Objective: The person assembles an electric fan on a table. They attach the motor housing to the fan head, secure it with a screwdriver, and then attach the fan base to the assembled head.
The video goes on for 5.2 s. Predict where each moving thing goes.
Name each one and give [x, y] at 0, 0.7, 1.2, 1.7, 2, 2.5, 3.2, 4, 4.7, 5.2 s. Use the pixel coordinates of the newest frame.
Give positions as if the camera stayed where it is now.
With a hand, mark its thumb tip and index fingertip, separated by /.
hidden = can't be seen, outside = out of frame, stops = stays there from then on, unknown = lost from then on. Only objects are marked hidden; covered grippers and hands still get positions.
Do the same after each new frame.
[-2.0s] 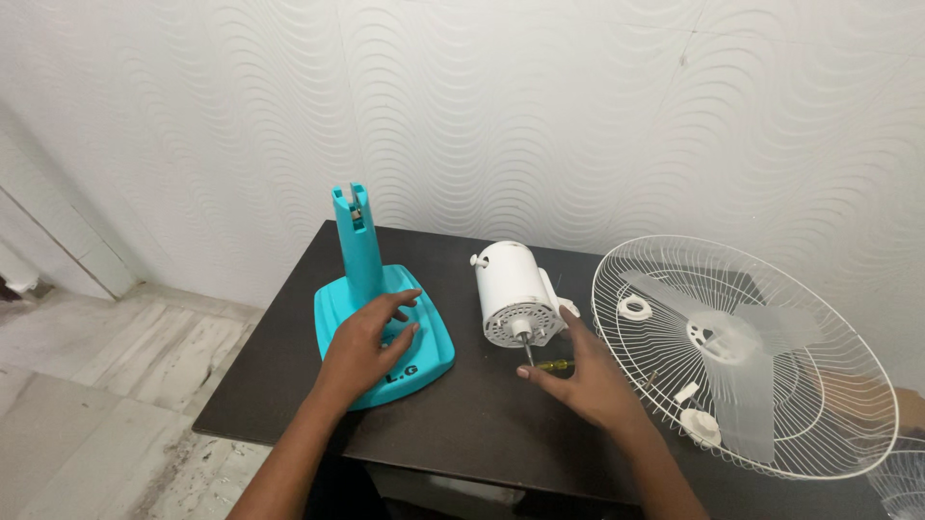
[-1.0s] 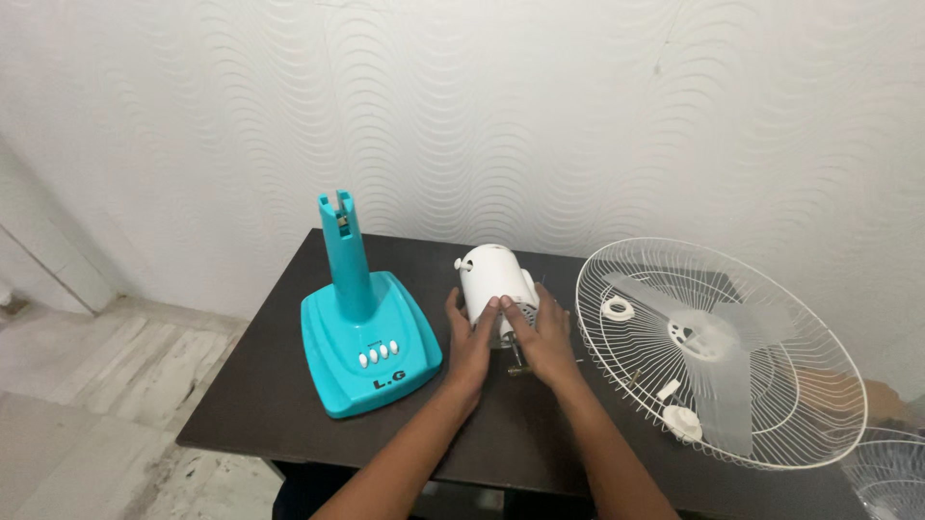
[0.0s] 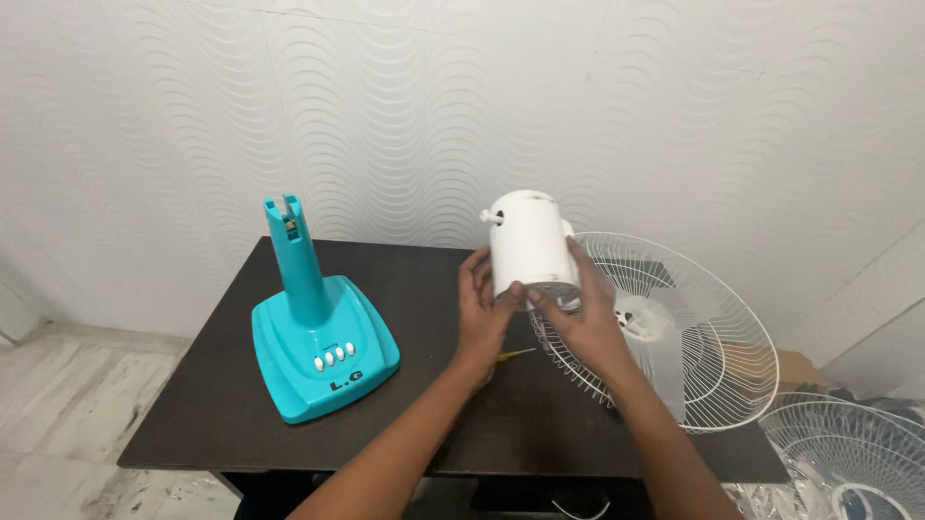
white fan motor housing: [530, 250] [588, 283] [571, 285] [559, 296] stops
teal fan base with black underside: [319, 328] [319, 328] [319, 328] [319, 328] [319, 328] [311, 330] [367, 307] [383, 310] [356, 293] [403, 270]
yellow-handled screwdriver: [506, 355] [506, 355] [506, 355] [506, 355] [506, 355] hidden hidden hidden hidden [440, 377]
left hand: [520, 282]/[487, 247] [589, 299]/[548, 256] [575, 301]/[542, 265] [451, 302]/[450, 268] [272, 272]/[234, 252] [319, 304]/[279, 255] [382, 292]/[379, 253] [340, 197]/[354, 194] [309, 238]/[310, 237] [412, 315]/[396, 285]
right hand: [530, 294]/[570, 242] [589, 311]/[620, 274] [585, 321]/[612, 282] [579, 318]/[602, 276] [487, 353]/[476, 326] [466, 378]/[435, 357] [434, 399]/[437, 347] [432, 401]/[432, 347] [461, 393]/[443, 344] [451, 378]/[455, 364]

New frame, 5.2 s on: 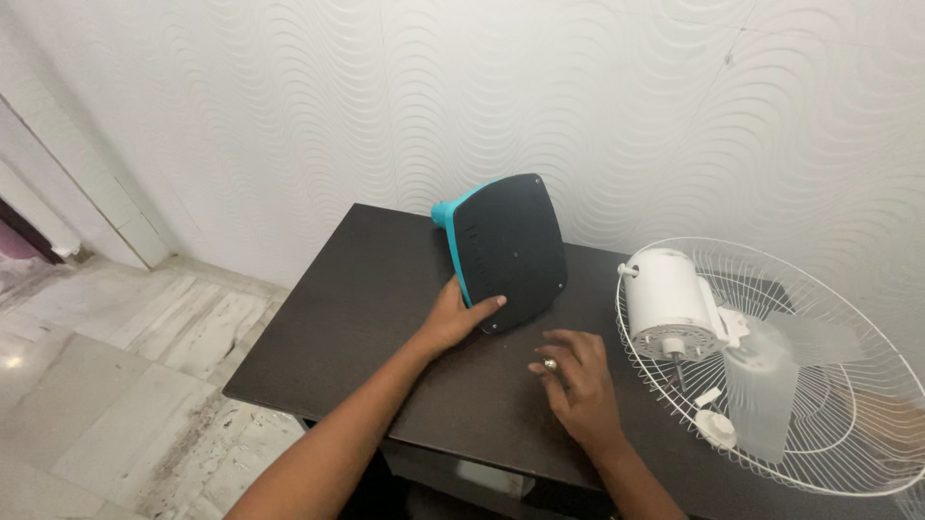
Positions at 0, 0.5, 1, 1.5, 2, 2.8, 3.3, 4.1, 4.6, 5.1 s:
yellow-handled screwdriver: [551, 364] [533, 358] [535, 357] [537, 359] [529, 359] hidden hidden hidden hidden hidden
left hand: [504, 298]/[490, 266] [507, 310]/[493, 282] [513, 308]/[496, 278] [513, 315]/[501, 278] [508, 311]/[497, 275] [504, 307]/[493, 284] stops
right hand: [539, 367]/[545, 353] [531, 369]/[529, 351] [532, 364]/[530, 349] [532, 366]/[534, 349] [527, 368]/[527, 351] [522, 369]/[509, 349] [514, 364]/[514, 351] [525, 360]/[509, 341] [526, 363]/[511, 344] [511, 361]/[515, 347]

